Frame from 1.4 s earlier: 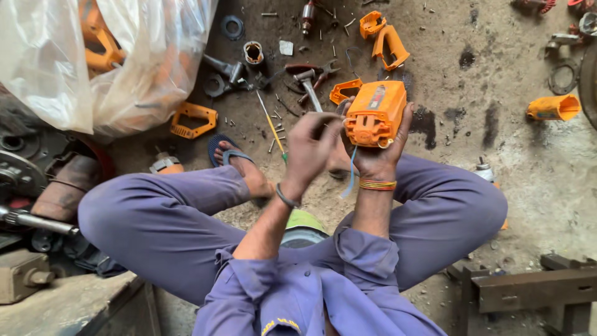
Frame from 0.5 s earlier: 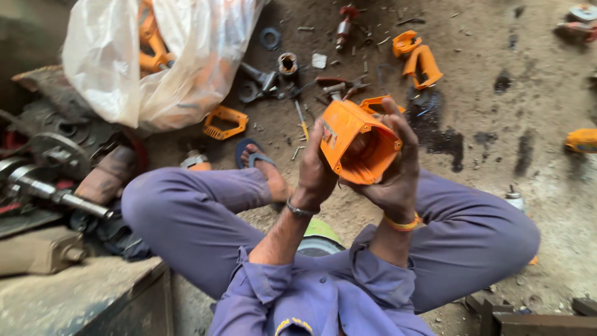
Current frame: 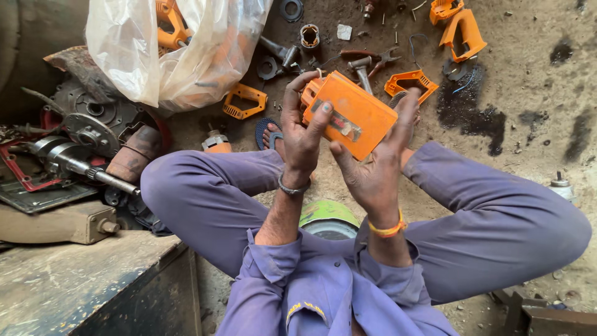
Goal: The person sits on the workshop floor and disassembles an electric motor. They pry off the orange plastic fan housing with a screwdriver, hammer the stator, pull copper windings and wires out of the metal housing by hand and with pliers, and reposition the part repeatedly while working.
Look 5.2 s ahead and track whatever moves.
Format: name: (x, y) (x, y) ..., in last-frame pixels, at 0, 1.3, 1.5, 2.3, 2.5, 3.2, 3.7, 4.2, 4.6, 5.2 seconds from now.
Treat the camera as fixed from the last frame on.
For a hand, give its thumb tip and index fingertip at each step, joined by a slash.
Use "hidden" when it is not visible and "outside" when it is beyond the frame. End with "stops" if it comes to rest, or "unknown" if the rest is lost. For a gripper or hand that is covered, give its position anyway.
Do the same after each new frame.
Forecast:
orange motor housing with label: (349, 114) (319, 156) (319, 160) (320, 124) (449, 119) (500, 129) (482, 127) (415, 108) (382, 123) (382, 122)
yellow-shaft screwdriver with green handle: (321, 112) (321, 112) (321, 112) (321, 112) (321, 112) (321, 112) (333, 79) (348, 74) (365, 176) (381, 211)
left hand: (325, 105)/(315, 76) (275, 140)/(304, 100) (273, 141)/(308, 109) (286, 96)/(326, 93) (395, 136)/(394, 133) (325, 138)/(322, 133) (356, 149)/(348, 132) (329, 88)/(321, 81) (284, 261)/(319, 247) (406, 312)/(352, 295)
right hand: (325, 148)/(352, 110) (340, 225)/(330, 165) (338, 217)/(327, 173) (314, 197)/(381, 127) (473, 144)/(443, 91) (540, 144)/(489, 111) (518, 135)/(473, 102) (442, 120)/(415, 94) (414, 116)/(379, 102) (413, 119)/(379, 102)

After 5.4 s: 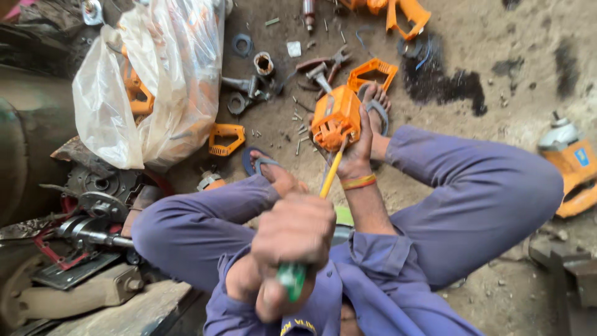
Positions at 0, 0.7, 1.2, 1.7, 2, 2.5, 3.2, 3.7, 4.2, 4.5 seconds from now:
orange motor housing with label: (336, 118) (339, 120) (336, 116) (363, 103) (371, 101) (366, 118) (334, 157) (307, 149) (289, 127) (331, 116)
yellow-shaft screwdriver with green handle: (325, 191) (312, 214) (297, 206) (283, 220) (251, 237) (209, 157) (286, 90) stops
left hand: (303, 281)/(303, 270) (300, 324)/(316, 281) (268, 329)/(266, 298) (222, 318)/(218, 307) outside/(139, 333) (142, 203)/(168, 189) (303, 114)/(338, 116) (273, 108)/(311, 108) (276, 112)/(251, 98) (354, 132)/(300, 91)
right hand: (366, 104)/(333, 95) (366, 110)/(333, 103) (363, 108)/(325, 99) (382, 104)/(334, 97) (393, 110)/(343, 96) (351, 137)/(353, 100) (315, 155)/(342, 130) (285, 189)/(328, 118) (321, 159)/(326, 98) (373, 112)/(358, 86)

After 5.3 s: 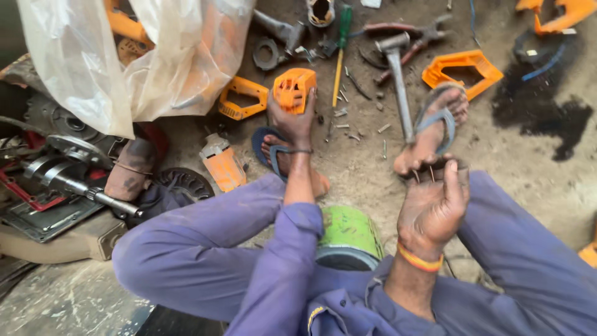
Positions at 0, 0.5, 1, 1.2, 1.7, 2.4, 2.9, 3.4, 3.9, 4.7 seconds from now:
orange motor housing with label: (294, 90) (268, 87) (347, 132) (348, 147) (341, 153) (336, 158) outside (516, 167) (545, 131) outside
angular orange handle half with vents: (462, 73) (462, 73) (462, 73) (462, 73) (462, 73) (462, 73) (462, 73) (466, 76) (556, 99) outside
left hand: (311, 87)/(269, 84) (216, 77)/(235, 57) (320, 121)/(328, 109) (345, 122)/(331, 114) (326, 116)/(339, 125) (315, 128)/(335, 119) (365, 101)/(385, 104) (463, 97)/(463, 47) (557, 116)/(571, 101) (450, 104)/(451, 105)
right hand: (458, 162)/(447, 156) (419, 168)/(413, 145) (375, 163)/(367, 125) (368, 151)/(358, 137) (333, 157)/(338, 143) (348, 146)/(358, 133) outside (569, 187)/(535, 156) (585, 143)/(582, 103) (590, 44)/outside

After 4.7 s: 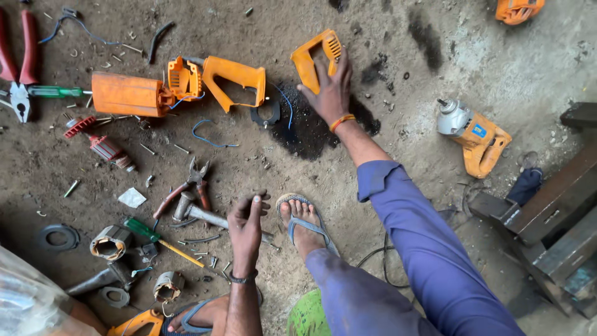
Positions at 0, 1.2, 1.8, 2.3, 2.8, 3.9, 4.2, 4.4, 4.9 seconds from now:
angular orange handle half with vents: (315, 58) hidden hidden hidden hidden (463, 28) stops
second orange motor housing: (128, 95) (128, 95) (128, 95) (150, 97) hidden (49, 79) stops
stator with copper windings and wires: (168, 286) (168, 286) (168, 286) (168, 286) (166, 279) outside outside outside (373, 309)
long steel screwdriver with green handle: (61, 91) hidden hidden (90, 105) hidden (104, 121) stops
left hand: (258, 197)/(264, 189) (233, 199)/(239, 194) (229, 208)/(237, 204) (232, 213)/(239, 210) (155, 272)/(137, 272) outside outside (237, 278)/(237, 271) (238, 210)/(214, 209)
right hand: (284, 87)/(309, 34) (235, 86)/(245, 41) unknown

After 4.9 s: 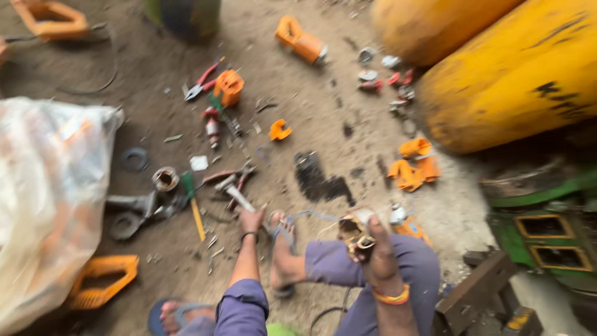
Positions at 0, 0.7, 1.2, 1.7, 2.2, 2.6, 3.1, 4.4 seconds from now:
stator with copper windings and wires: (357, 231) (302, 220) (314, 238) (327, 218) (324, 236) (281, 223) (252, 212) (243, 218)
steel ball-peen hammer: (241, 198) (243, 227) (292, 257) (315, 225) (308, 243) (283, 247) (288, 232) (294, 226)
pliers with worn red handles: (235, 177) (235, 177) (235, 177) (235, 177) (231, 185) (197, 233) (184, 242) (184, 242)
left hand: (266, 196)/(245, 196) (264, 226)/(257, 220) (308, 247)/(304, 246) (231, 200)/(213, 190) (236, 200)/(233, 193) (233, 211)/(218, 196) (246, 204)/(259, 200) (216, 198)/(247, 199)
right hand: (377, 219)/(355, 218) (321, 196)/(294, 203) (333, 204)/(318, 208) (341, 190)/(309, 226) (339, 207)/(308, 233) (310, 205)/(279, 213) (281, 216)/(271, 219) (288, 240)/(292, 202)

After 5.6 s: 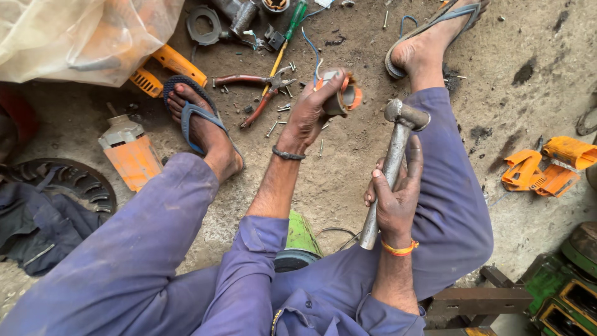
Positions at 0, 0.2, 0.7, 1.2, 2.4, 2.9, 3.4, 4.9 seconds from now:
stator with copper windings and wires: (338, 93) (338, 90) (329, 83) (323, 86) (323, 86) (323, 88) (322, 86) (485, 201)
steel ball-peen hammer: (392, 166) (396, 166) (394, 163) (366, 117) (348, 110) (371, 123) (381, 112) (403, 121)
pliers with worn red handles: (258, 90) (258, 90) (258, 90) (258, 90) (258, 90) (258, 90) (258, 90) (257, 125)
left hand: (337, 73)/(351, 78) (351, 98)/(347, 76) (345, 98)/(330, 55) (329, 107)/(325, 65) (332, 103)/(323, 67) (331, 105)/(323, 69) (334, 103)/(325, 65) (287, 80)/(274, 79)
right hand: (375, 174)/(417, 138) (379, 174)/(419, 141) (380, 175)/(419, 143) (351, 119)/(353, 136) (343, 117)/(342, 129) (350, 118)/(355, 136) (361, 113)/(378, 121) (532, 208)/(501, 174)

